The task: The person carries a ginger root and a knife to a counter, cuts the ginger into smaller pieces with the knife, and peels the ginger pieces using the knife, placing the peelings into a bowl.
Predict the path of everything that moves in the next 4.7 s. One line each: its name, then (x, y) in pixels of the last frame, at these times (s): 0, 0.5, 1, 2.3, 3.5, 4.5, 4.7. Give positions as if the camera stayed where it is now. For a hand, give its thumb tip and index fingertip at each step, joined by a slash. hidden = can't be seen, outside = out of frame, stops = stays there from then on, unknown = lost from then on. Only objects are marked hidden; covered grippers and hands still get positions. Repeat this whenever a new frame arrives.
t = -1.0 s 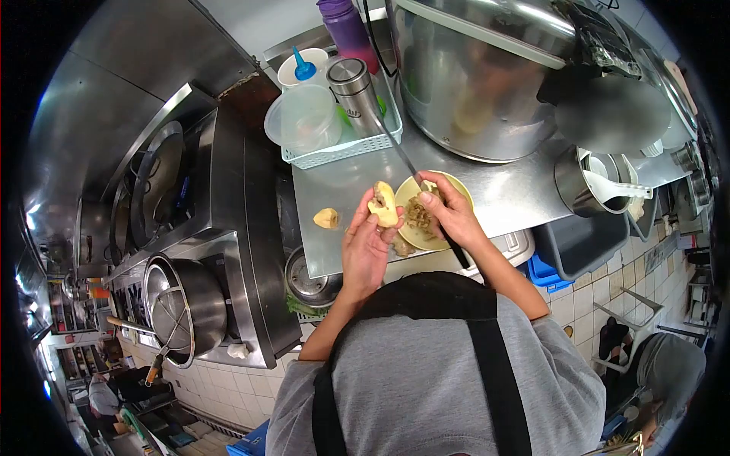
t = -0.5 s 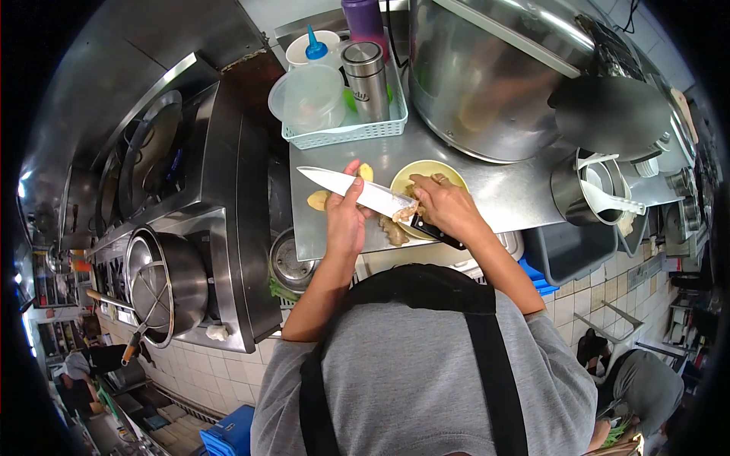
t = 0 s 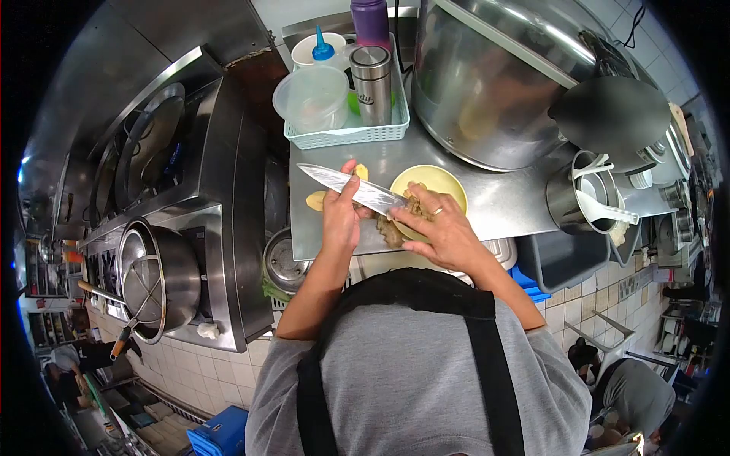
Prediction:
large kitchen knife with black handle: (376, 198) (380, 198) (437, 197) (383, 236) (376, 221) (382, 218) (384, 214)
large partly peeled ginger piece: (362, 179) (369, 178) (374, 189) (373, 205) (377, 210) (380, 203) (383, 205)
left hand: (355, 178)/(354, 162) (363, 179)/(363, 163) (376, 202)/(369, 162) (354, 174)/(374, 191) (366, 171)/(387, 201) (376, 166)/(390, 194) (370, 169)/(390, 194)
right hand: (406, 244)/(398, 210) (398, 218)/(397, 178) (429, 208)/(419, 179) (391, 260)/(390, 215) (396, 251)/(385, 215) (398, 245)/(389, 210) (398, 239)/(392, 207)

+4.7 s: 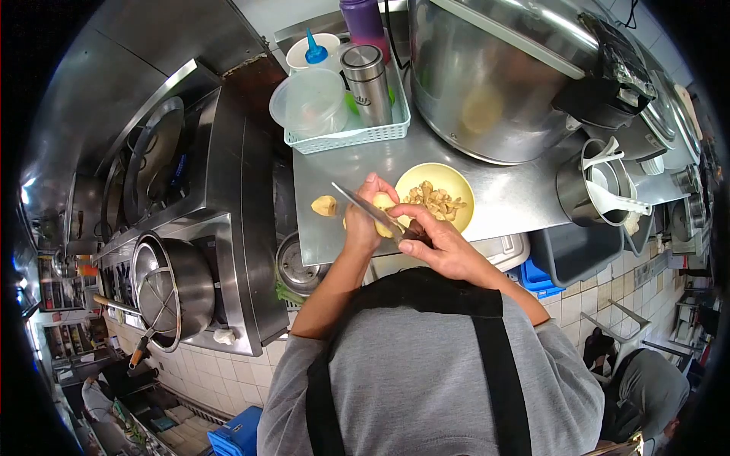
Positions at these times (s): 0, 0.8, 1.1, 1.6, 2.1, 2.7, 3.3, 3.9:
large kitchen knife with black handle: (386, 220) (389, 218) (429, 221) (423, 208) (399, 231) (396, 228) (393, 224) (392, 218)
left hand: (369, 174)/(391, 198) (367, 176)/(391, 198) (361, 184)/(387, 194) (361, 171)/(383, 183) (363, 169)/(385, 183) (374, 168)/(393, 190) (394, 171)/(403, 197) (382, 173)/(397, 191)
right hand: (400, 245)/(393, 212) (399, 243)/(394, 208) (422, 217)/(410, 192) (423, 226)/(419, 193) (405, 255)/(403, 206) (406, 253)/(403, 213) (408, 252)/(408, 206) (407, 243)/(405, 203)

